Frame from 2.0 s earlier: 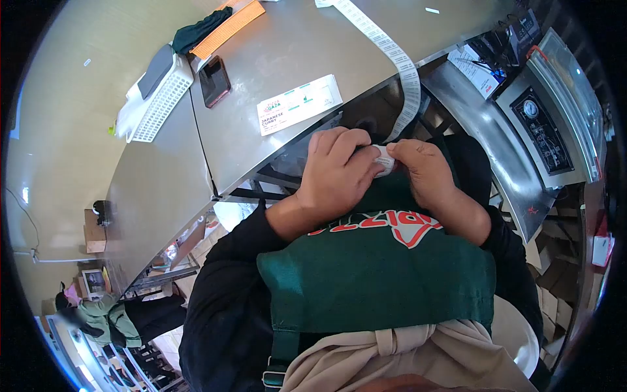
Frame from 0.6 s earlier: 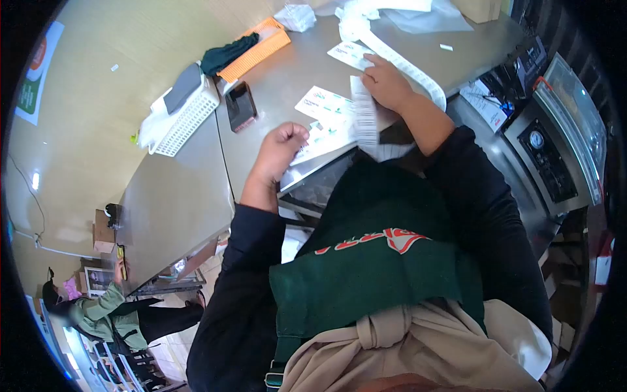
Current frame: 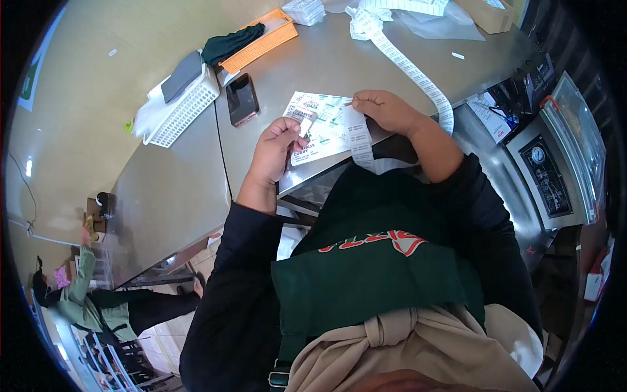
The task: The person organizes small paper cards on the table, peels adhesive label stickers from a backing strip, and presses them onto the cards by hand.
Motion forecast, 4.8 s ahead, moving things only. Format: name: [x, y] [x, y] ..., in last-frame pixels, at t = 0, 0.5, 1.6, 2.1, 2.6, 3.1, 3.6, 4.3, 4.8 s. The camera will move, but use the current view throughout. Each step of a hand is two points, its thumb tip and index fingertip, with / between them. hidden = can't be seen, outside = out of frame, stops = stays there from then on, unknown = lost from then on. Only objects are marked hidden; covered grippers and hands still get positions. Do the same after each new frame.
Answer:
long white label sticker strip: [438, 98] [444, 106] [447, 113] [444, 109] [441, 106] [439, 103] [439, 106] [442, 112] [444, 119]
stack of printed paper cards: [321, 147] [321, 147] [321, 147] [321, 147] [321, 147] [321, 147] [321, 147] [330, 143] [344, 147]
white printed paper card: [331, 116] [324, 140] [335, 145] [327, 143] [314, 135] [255, 123] [253, 123] [255, 130] [255, 130]
white printed paper card: [305, 104] hidden hidden hidden hidden [309, 134] [310, 136] [330, 138] [343, 143]
left hand: [297, 125]/[301, 129] [284, 117]/[285, 118] [310, 138]/[304, 124] [297, 148]/[311, 113] [289, 135]/[284, 123] [224, 136]/[223, 142] [220, 124]/[214, 128] [333, 158]/[317, 118] [344, 162]/[339, 136]
right hand: [356, 105]/[353, 110] [350, 126]/[352, 131] [350, 127]/[352, 131] [351, 124]/[350, 132] [353, 122]/[347, 128] [354, 124]/[355, 133] [354, 125]/[352, 133] [364, 115]/[350, 118] [381, 135]/[375, 145]

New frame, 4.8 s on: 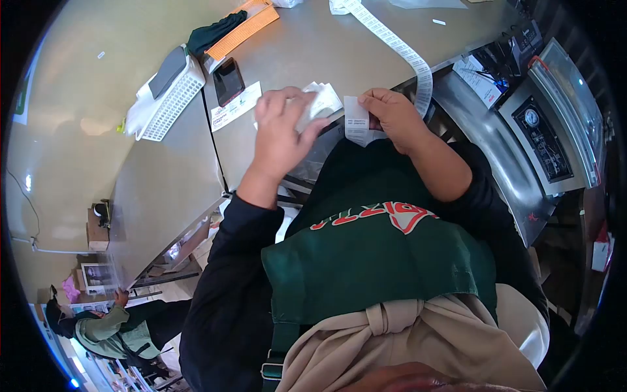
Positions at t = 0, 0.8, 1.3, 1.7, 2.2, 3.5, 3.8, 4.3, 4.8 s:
long white label sticker strip: [424, 76] [424, 79] [418, 81] [420, 83] [416, 80] [417, 81] [417, 80] [423, 79] [454, 76]
stack of printed paper cards: [315, 102] [305, 117] stops
white printed paper card: [315, 99] [297, 110] [297, 110] [297, 110] [297, 110] [299, 109] [291, 107] [240, 103] [237, 105]
left hand: [326, 126]/[317, 101] [346, 149]/[343, 136] [337, 152]/[336, 142] [314, 132]/[310, 129] [289, 116]/[290, 117] [278, 137]/[256, 127] [253, 112]/[254, 116] [211, 115]/[210, 121] [204, 114]/[193, 118]
right hand: [361, 97]/[356, 109] [353, 119]/[352, 125] [344, 125]/[347, 129] [349, 118]/[353, 118] [340, 144]/[345, 144] [343, 147]/[349, 149] stops

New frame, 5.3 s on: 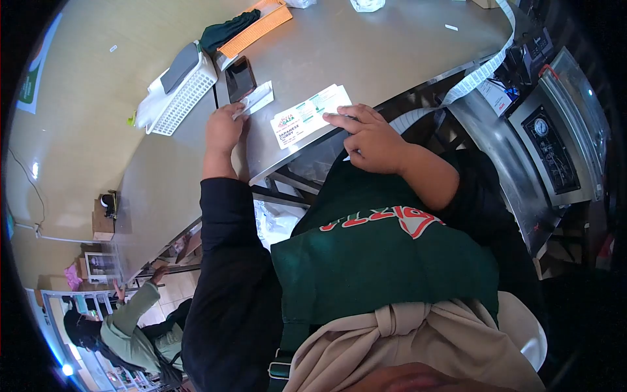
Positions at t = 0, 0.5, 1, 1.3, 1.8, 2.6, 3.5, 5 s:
stack of printed paper cards: [311, 116] [311, 116] [321, 110] [320, 109] [324, 121] stops
white printed paper card: [309, 114] [309, 114] [319, 107] [318, 106] [320, 105] [320, 105] [320, 105] [255, 104]
left hand: [244, 117]/[242, 107] [235, 113]/[237, 108] [313, 128]/[312, 110] [311, 128]/[311, 112] [328, 131]/[325, 114] [305, 119]/[303, 117] [308, 122]/[293, 123] [232, 110]/[233, 117]
right hand: [354, 152]/[360, 154] [353, 151]/[359, 154] [351, 148]/[353, 150] [360, 128]/[360, 128] [364, 110]/[359, 117] [368, 116]/[365, 113] [353, 139]/[343, 123] [346, 142]/[349, 142]

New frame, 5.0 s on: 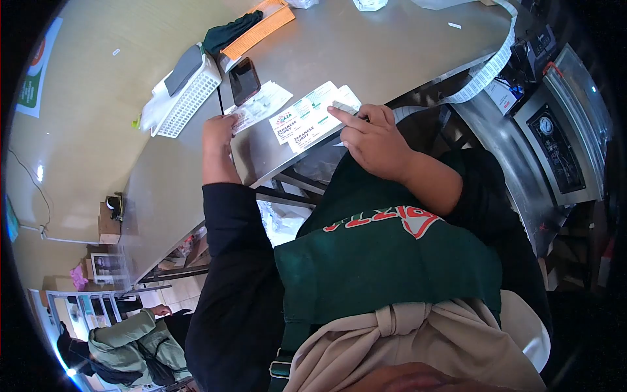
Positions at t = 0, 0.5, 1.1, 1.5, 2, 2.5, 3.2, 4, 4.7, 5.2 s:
long white label sticker strip: [476, 85] [476, 86] [476, 89] [474, 90] [471, 99] [471, 92] [471, 84] [479, 72] [474, 88] [472, 83]
white printed paper card: [306, 113] [306, 113] [306, 113] [306, 113] [306, 113] [306, 113] [306, 113] [303, 107] [257, 103] [257, 100]
left hand: [236, 111]/[238, 119] [221, 112]/[217, 121] [351, 151]/[346, 129] [355, 151]/[354, 139] [354, 154]/[356, 145] [299, 107]/[298, 111] [314, 116]/[300, 121] [280, 117]/[270, 112] [235, 106]/[234, 113] [226, 104]/[211, 103]
right hand: [350, 143]/[353, 143] [353, 143]/[354, 140] [375, 114]/[367, 122] [367, 130]/[367, 148] [366, 132]/[362, 144] [347, 137]/[352, 133] [353, 137]/[357, 142] [359, 143]/[365, 147] [358, 143]/[364, 146] [356, 139]/[361, 140]

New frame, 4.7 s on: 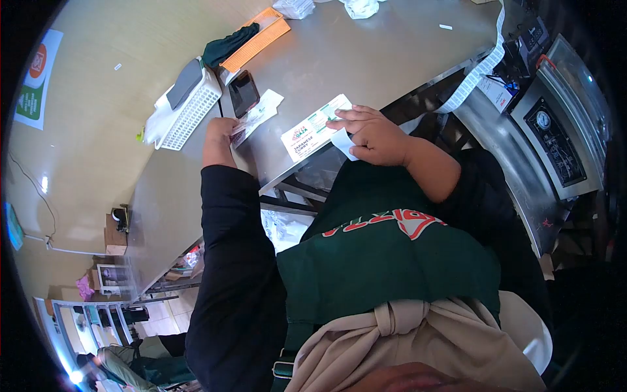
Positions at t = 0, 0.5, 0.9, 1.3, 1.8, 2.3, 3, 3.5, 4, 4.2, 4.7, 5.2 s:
long white label sticker strip: [465, 88] [463, 83] [461, 91] [459, 95] [455, 97] [454, 101] [466, 74] [467, 78] stops
white printed paper card: [315, 126] [315, 126] [315, 126] [315, 126] [315, 126] [315, 126] [315, 126] [315, 126] [315, 126] [323, 122] [313, 115] [266, 107]
left hand: [236, 118]/[236, 125] [227, 117]/[213, 116] [345, 153]/[339, 135] [356, 160]/[350, 146] [354, 157]/[351, 148] [336, 144]/[334, 141] [322, 128]/[320, 129] [324, 129]/[318, 131] [319, 133]/[296, 117] [311, 151]/[288, 129] [294, 126]/[289, 132] [248, 115]/[250, 120]
right hand: [355, 150]/[361, 152] [352, 146]/[357, 147] [365, 112]/[358, 126] [361, 123]/[356, 135] [364, 123]/[362, 137] [365, 124]/[364, 128] [361, 137]/[359, 125] [361, 139]/[361, 131] [364, 144]/[363, 140] [362, 150]/[363, 147] [358, 157]/[361, 155] unknown

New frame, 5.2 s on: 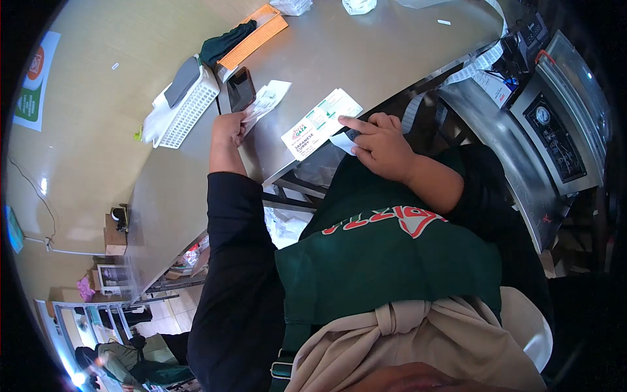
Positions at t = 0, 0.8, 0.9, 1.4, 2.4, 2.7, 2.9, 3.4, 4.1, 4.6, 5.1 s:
long white label sticker strip: [465, 76] [460, 81] [460, 78] [463, 79] [465, 74] [464, 72] [465, 74] [470, 74] [467, 69] [469, 68] [469, 62]
white printed paper card: [264, 104] [251, 111] [251, 111] [251, 111] [251, 111] [251, 111] [251, 111] [251, 111] [251, 111] hidden hidden
white printed paper card: [319, 122] [319, 122] [319, 122] [319, 122] [319, 122] [319, 122] [319, 122] [326, 116] [307, 111] [262, 99] [262, 96]
left hand: [245, 112]/[247, 116] [335, 142]/[327, 134] [358, 159]/[352, 143] [360, 161]/[357, 152] [322, 125]/[320, 126] [325, 127]/[316, 129] [323, 125]/[309, 122] [315, 147]/[293, 120] [278, 123]/[273, 124] [243, 116]/[236, 116] [257, 108]/[246, 105]

